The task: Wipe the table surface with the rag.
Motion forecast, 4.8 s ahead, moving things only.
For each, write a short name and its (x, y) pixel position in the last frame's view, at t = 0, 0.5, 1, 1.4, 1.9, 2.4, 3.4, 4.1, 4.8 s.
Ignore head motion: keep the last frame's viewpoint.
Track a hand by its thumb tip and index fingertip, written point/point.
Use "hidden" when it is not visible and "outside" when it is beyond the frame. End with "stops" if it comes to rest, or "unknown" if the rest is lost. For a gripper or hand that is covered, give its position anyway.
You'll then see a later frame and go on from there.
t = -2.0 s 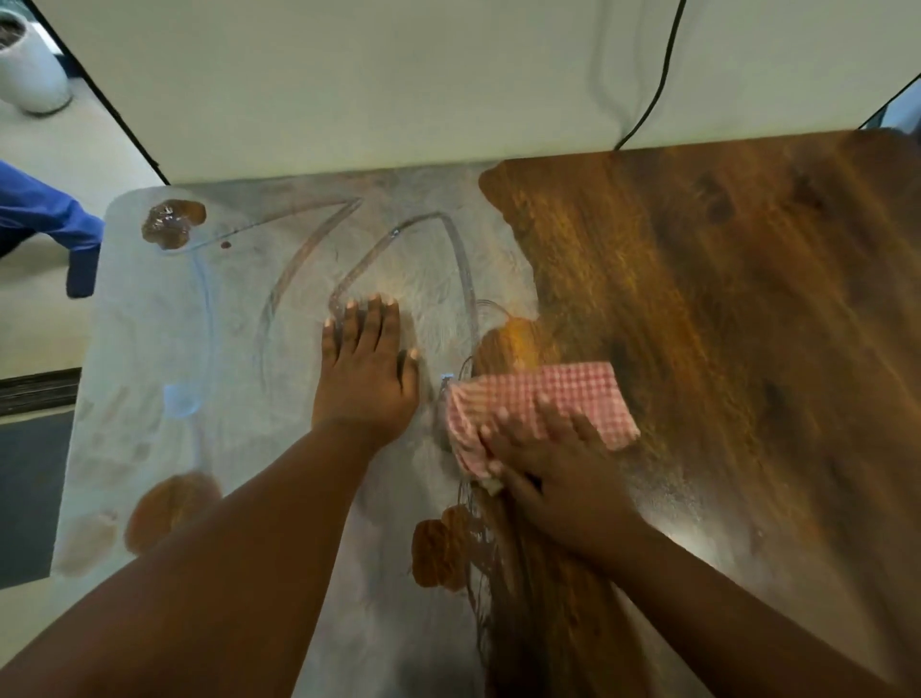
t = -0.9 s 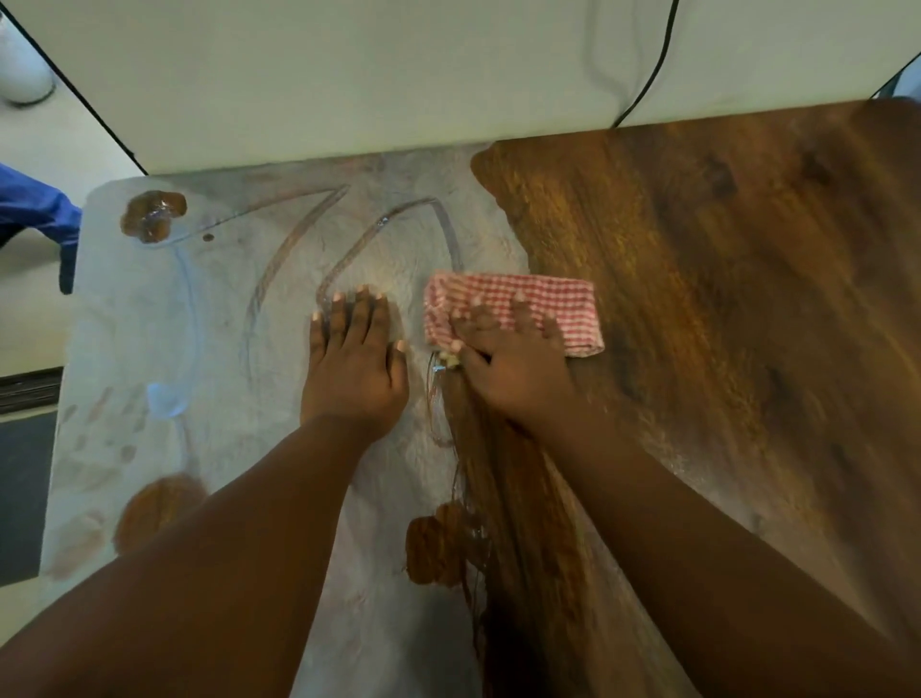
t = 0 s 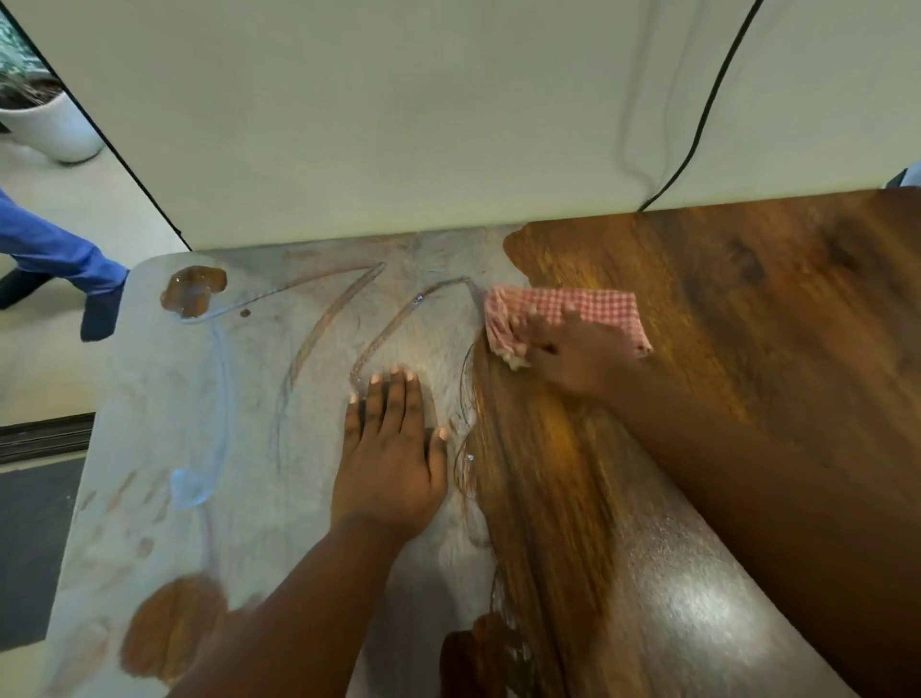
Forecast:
red and white checkered rag: (564, 322) (554, 328) (516, 277) (508, 240) (455, 248) (461, 258) (440, 262) (495, 381) (506, 422)
left hand: (437, 427)/(406, 369) (435, 426)/(408, 368) (438, 428)/(409, 367) (440, 427)/(413, 367) (439, 424)/(408, 366) (441, 421)/(407, 365) (440, 423)/(405, 366) (442, 454)/(346, 373) (378, 515)/(300, 427)
right hand: (524, 341)/(514, 314) (522, 347)/(511, 325) (487, 299)/(481, 276) (478, 256)/(470, 230) (406, 253)/(409, 223) (411, 270)/(411, 234) (391, 279)/(386, 249) (467, 420)/(447, 381) (449, 451)/(439, 409)

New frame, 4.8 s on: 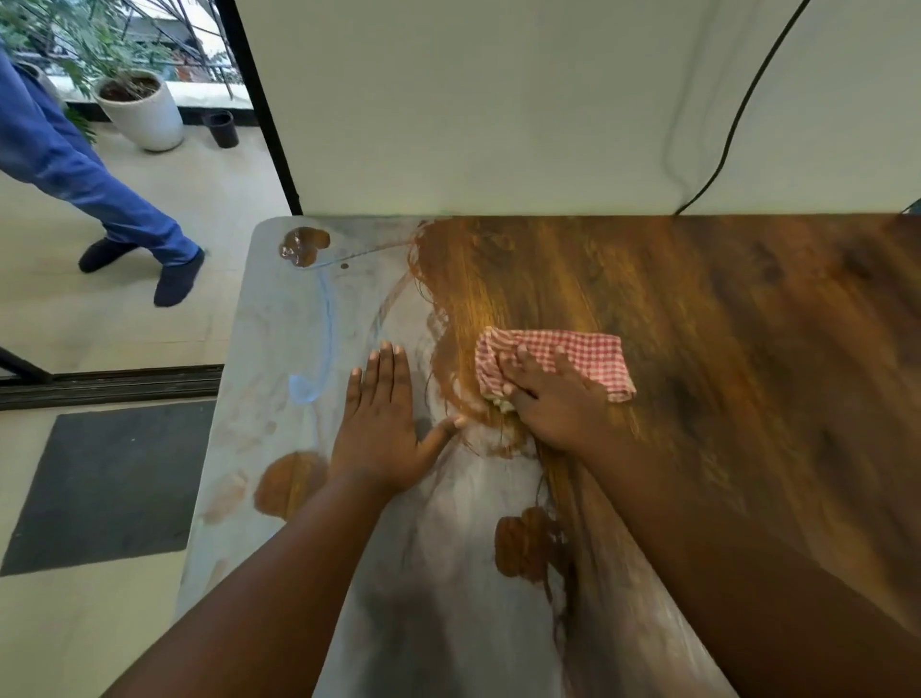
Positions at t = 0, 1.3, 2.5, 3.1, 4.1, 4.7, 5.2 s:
red and white checkered rag: (554, 364) (535, 667) outside outside outside outside outside
left hand: (455, 414)/(396, 346) (462, 453)/(422, 380) outside outside (423, 661)/(420, 568) (251, 635)/(239, 555) (242, 540)/(203, 483)
right hand: (506, 383)/(498, 352) outside/(460, 671) outside outside outside outside outside

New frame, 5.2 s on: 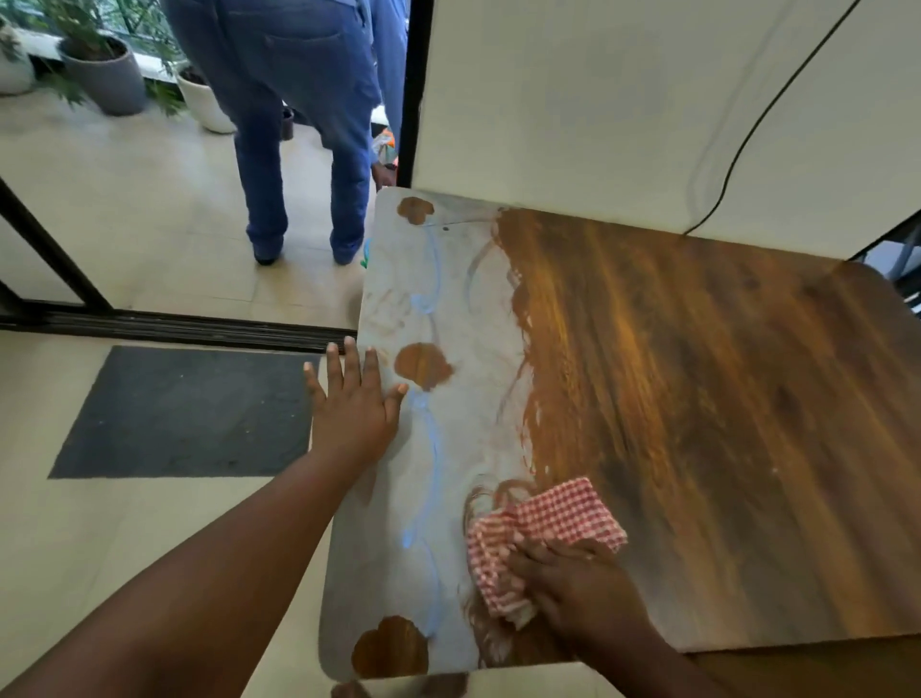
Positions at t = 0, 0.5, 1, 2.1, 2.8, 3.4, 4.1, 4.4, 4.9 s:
red and white checkered rag: (541, 540) (506, 466) (504, 446) (505, 280) (494, 264) (489, 252) (507, 212) (478, 209) (517, 216)
left hand: (398, 382)/(366, 346) (418, 381)/(381, 343) (418, 380)/(380, 343) (415, 278)/(400, 249) stops
right hand: (530, 622)/(507, 584) (502, 536)/(476, 519) (495, 504)/(471, 486) (474, 294)/(468, 284) (468, 284)/(459, 268) (468, 268)/(459, 253) (484, 218)/(480, 211) (445, 212)/(442, 198) (472, 216)/(489, 196)

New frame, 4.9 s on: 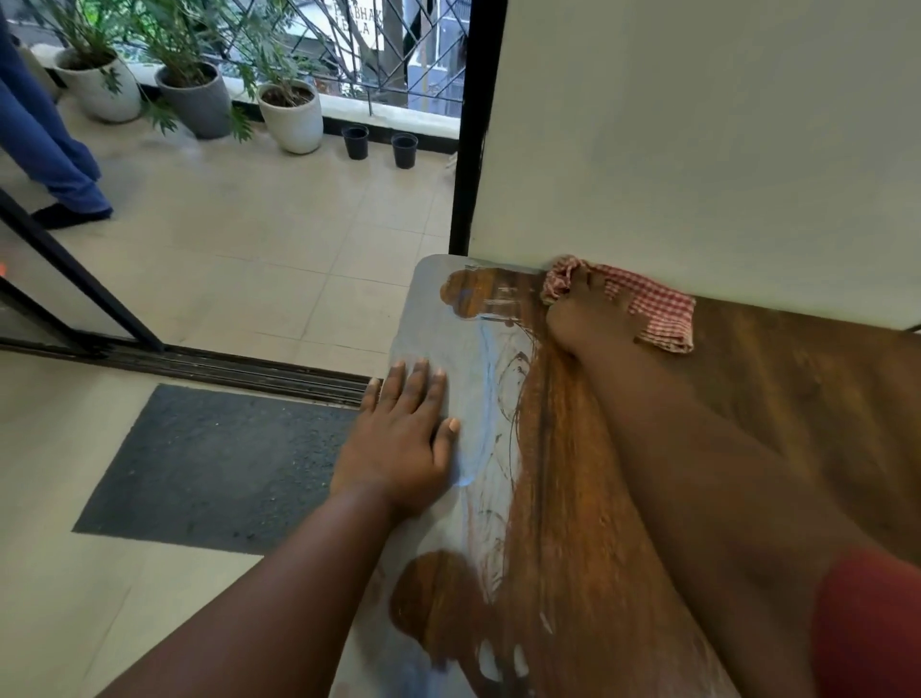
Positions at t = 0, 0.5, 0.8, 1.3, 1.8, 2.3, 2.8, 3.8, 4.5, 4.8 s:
red and white checkered rag: (622, 301) (582, 292) (611, 298) (505, 279) (463, 288) (465, 278) (478, 296) (527, 325) (501, 284) (560, 295)
left hand: (451, 415)/(438, 359) (453, 415)/(440, 361) (452, 414)/(440, 358) (451, 412)/(433, 355) (451, 412)/(431, 353) (449, 412)/(431, 355) (465, 416)/(405, 341) (481, 434)/(414, 348) stops
right hand: (551, 299)/(579, 265) (540, 290)/(547, 264) (547, 286)/(561, 261) (466, 283)/(465, 253) (417, 302)/(413, 277) (411, 288)/(409, 256) (420, 305)/(415, 275) (482, 335)/(469, 304) (462, 282)/(460, 255) (522, 282)/(525, 259)

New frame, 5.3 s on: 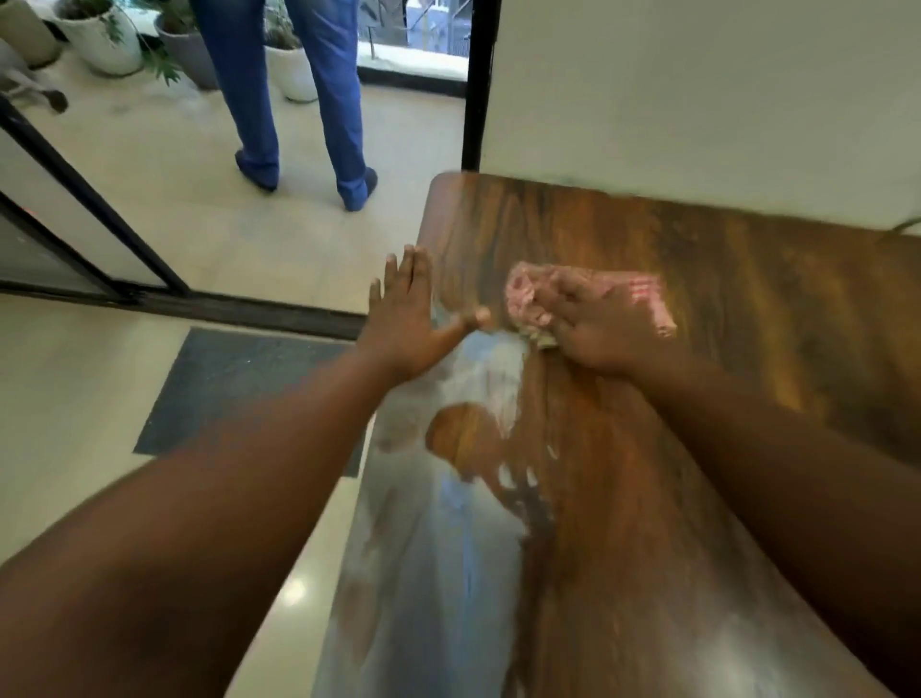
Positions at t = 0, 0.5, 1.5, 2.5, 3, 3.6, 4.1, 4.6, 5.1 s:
red and white checkered rag: (587, 299) (519, 416) (468, 369) (445, 305) (450, 459) (505, 475) (547, 648) outside outside
left hand: (483, 314)/(419, 247) (433, 428)/(377, 363) (465, 468)/(385, 354) (454, 433)/(371, 354) (410, 535)/(357, 400) (379, 656)/(343, 520) (378, 632)/(376, 499) (357, 572)/(384, 499) (367, 567)/(384, 498)
right hand: (547, 310)/(537, 283) (478, 446)/(460, 401) (420, 416)/(404, 372) (400, 327)/(388, 296) (372, 531)/(357, 461) (436, 480)/(446, 429) (489, 685)/(495, 595) outside/(435, 695) outside

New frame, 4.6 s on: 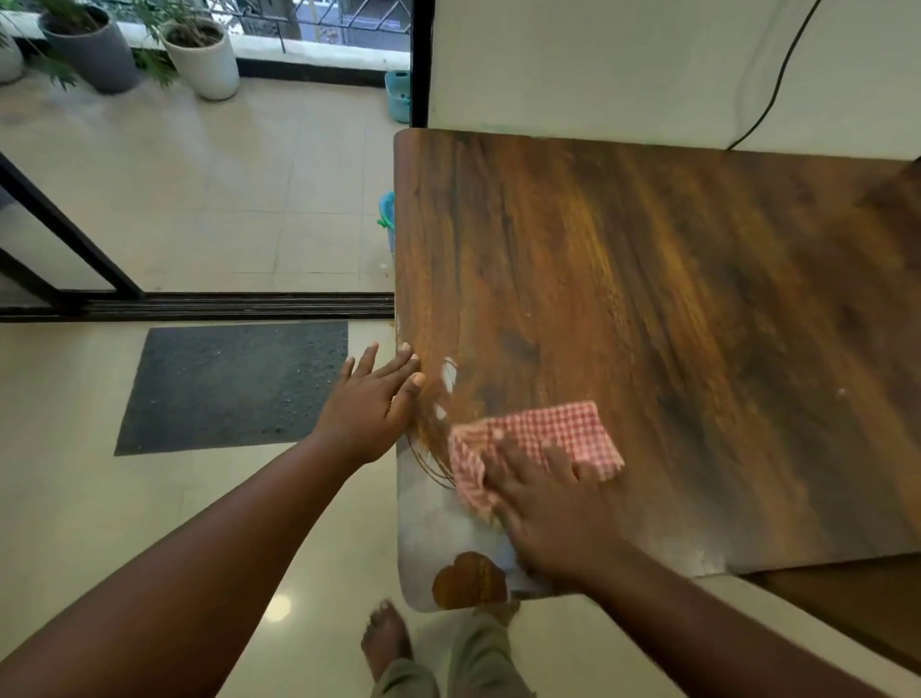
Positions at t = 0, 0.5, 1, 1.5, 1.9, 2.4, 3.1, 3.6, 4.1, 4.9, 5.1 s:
red and white checkered rag: (532, 452) (530, 524) (580, 544) (451, 536) (454, 388) (481, 478) (513, 484) (495, 363) (476, 522) (684, 505) (662, 512)
left hand: (417, 377)/(416, 351) (419, 384)/(416, 352) (415, 371)/(414, 350) (418, 355)/(397, 351) (424, 348)/(413, 365) (422, 360)/(420, 343) (419, 390)/(428, 351) (421, 389)/(439, 287) (410, 399)/(448, 291) (507, 449)/(483, 383) (509, 451)/(485, 383)
right hand: (491, 502)/(480, 456) (485, 574)/(478, 519) (538, 604)/(524, 560) (401, 598)/(386, 534) (395, 415)/(396, 371) (430, 523)/(424, 469) (462, 520)/(458, 472) (437, 377)/(445, 334) (434, 564)/(428, 532) (635, 526)/(644, 473) (611, 548)/(606, 493)

